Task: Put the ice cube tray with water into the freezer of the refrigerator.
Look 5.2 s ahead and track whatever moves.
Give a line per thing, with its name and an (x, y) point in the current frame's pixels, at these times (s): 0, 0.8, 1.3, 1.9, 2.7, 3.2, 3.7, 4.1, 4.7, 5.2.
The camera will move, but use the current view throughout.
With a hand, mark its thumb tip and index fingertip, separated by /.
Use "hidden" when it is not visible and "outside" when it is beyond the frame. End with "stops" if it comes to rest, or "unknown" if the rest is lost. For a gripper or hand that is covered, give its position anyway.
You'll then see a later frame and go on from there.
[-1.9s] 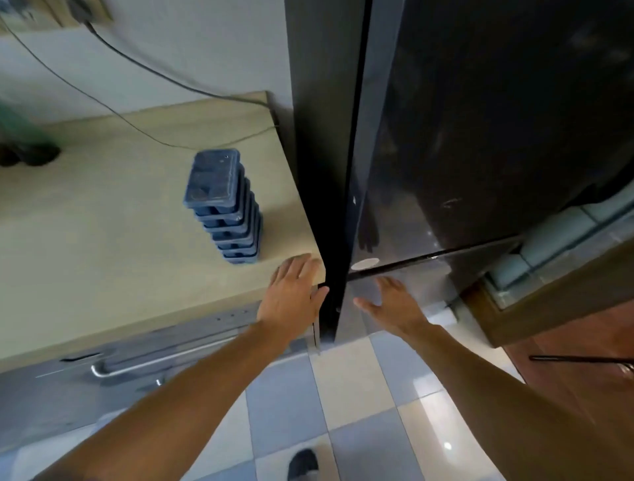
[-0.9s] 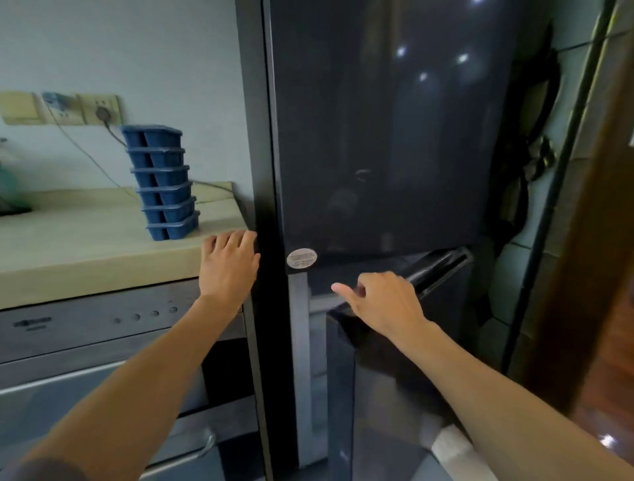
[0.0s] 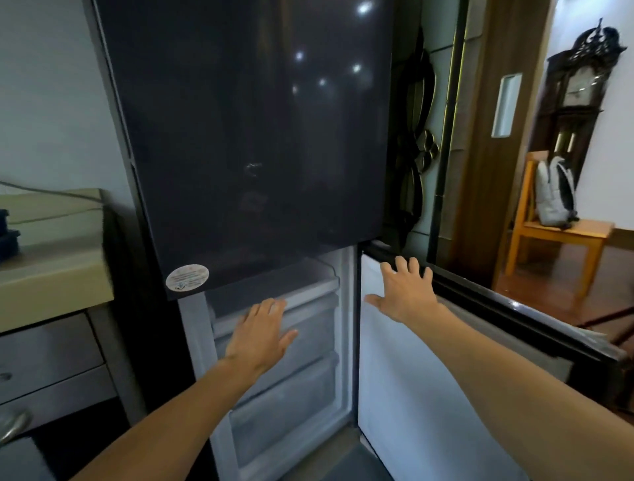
blue ice cube tray: outside outside outside outside outside outside (167, 191) (297, 277) (323, 284) (315, 282)
blue ice cube tray: outside outside outside outside outside outside (63, 204) (237, 291) (289, 294) (298, 291)
freezer door with white lining: (461, 392) (470, 372) (430, 345) stops
shallow white freezer drawer: (275, 296) (282, 308) (290, 312) (296, 332) stops
left hand: (296, 325)/(282, 299) (306, 325)/(302, 312) (303, 335)/(301, 309) outside outside outside (89, 214)/(58, 192) (256, 301)/(238, 282) (299, 297)/(287, 291) (301, 304)/(293, 296)
right hand: (364, 293)/(384, 265) (387, 283)/(408, 250) (345, 285)/(359, 266) outside/(19, 182) outside outside/(10, 95) (172, 207)/(188, 191) (298, 286)/(314, 275) (323, 289)/(335, 284) (323, 292)/(323, 285)

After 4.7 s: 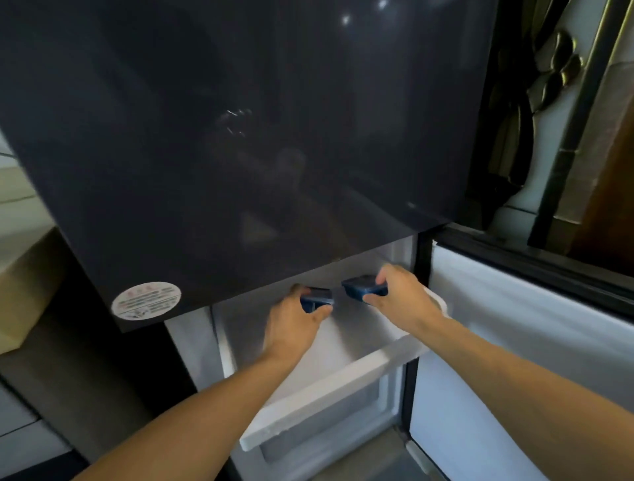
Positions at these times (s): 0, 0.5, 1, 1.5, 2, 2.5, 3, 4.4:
blue ice cube tray: (364, 288) (356, 278) (357, 273) (350, 277) stops
blue ice cube tray: (316, 300) (332, 289) (333, 282) (327, 282) stops
blue ice cube tray: outside outside outside outside outside outside outside (313, 326)
blue ice cube tray: outside outside outside outside outside outside outside (272, 334)
left hand: (330, 306)/(314, 294) (335, 306)/(326, 293) (336, 310)/(324, 277) (244, 334)/(242, 321) outside outside outside (280, 337)/(277, 329)
right hand: (364, 293)/(381, 289) (366, 292)/(367, 281) (370, 297)/(372, 299) (279, 325)/(291, 333) outside outside outside (308, 338)/(332, 322)

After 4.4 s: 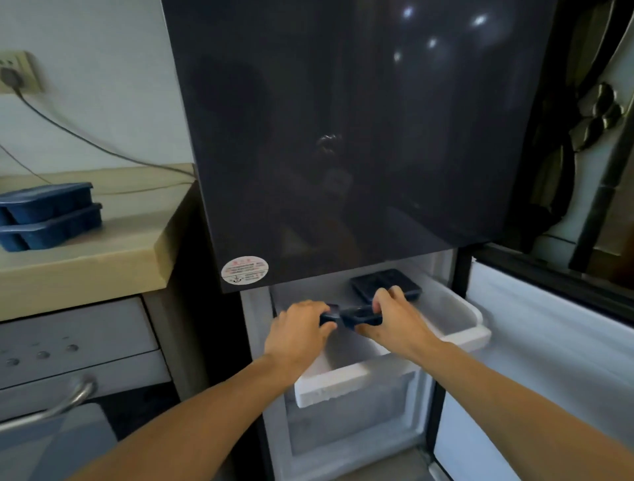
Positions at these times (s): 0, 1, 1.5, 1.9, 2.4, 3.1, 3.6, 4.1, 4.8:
blue ice cube tray: (361, 316) (350, 296) stops
blue ice cube tray: (327, 316) (323, 303) (320, 299) hidden hidden (317, 300) stops
blue ice cube tray: (45, 201) (45, 201) (45, 201) (45, 201) (30, 205) (113, 179) (155, 194) (360, 309) (423, 317)
blue ice cube tray: (52, 230) (52, 230) (52, 230) (52, 230) (52, 230) (58, 221) (72, 210) (266, 315) (386, 319)
left hand: (334, 320)/(331, 314) (322, 317)/(326, 306) (321, 315)/(321, 300) (236, 320)/(232, 322) outside (50, 235)/(26, 194) (46, 224)/(55, 220) (258, 348)/(261, 306) (403, 330)/(386, 315)
right hand: (355, 327)/(377, 315) (354, 320)/(359, 319) (349, 321)/(349, 315) (253, 314)/(271, 331) outside (51, 192)/(81, 175) (96, 210)/(121, 186) (350, 321)/(370, 311) (420, 323)/(433, 311)

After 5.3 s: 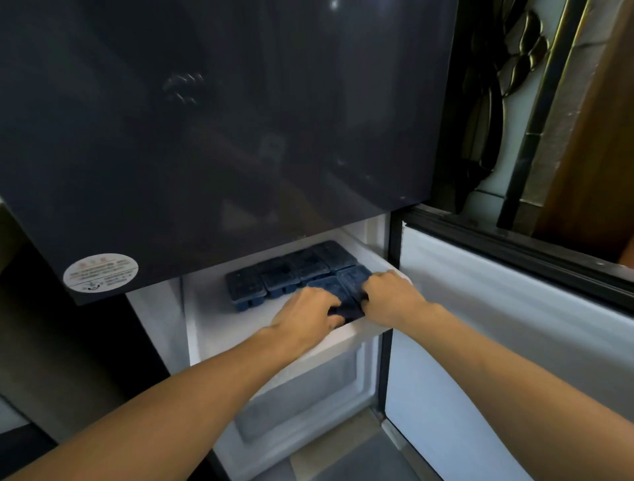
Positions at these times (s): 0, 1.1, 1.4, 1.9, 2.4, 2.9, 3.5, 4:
blue ice cube tray: (359, 283) (311, 252) (311, 252) (311, 252) hidden hidden hidden hidden
blue ice cube tray: (332, 297) (283, 260) (283, 260) (283, 260) hidden hidden hidden hidden
freezer door with white lining: (505, 362) (505, 362) (505, 362) (534, 386) (536, 409) (435, 435) (301, 378) (290, 377)
shallow white freezer drawer: (292, 312) (283, 293) (270, 275) (260, 279) (260, 279) (260, 279) hidden hidden
left hand: (341, 316)/(336, 313) (279, 359)/(282, 323) (232, 363)/(236, 316) (237, 346)/(235, 316) (285, 357)/(268, 347) (53, 344)/(57, 293) outside outside
right hand: (366, 297)/(369, 295) (320, 311)/(336, 312) (297, 302)/(304, 284) (428, 270)/(459, 246) (597, 349)/outside (361, 388)/(433, 314) (151, 378)/(190, 292) (140, 369)/(169, 284)

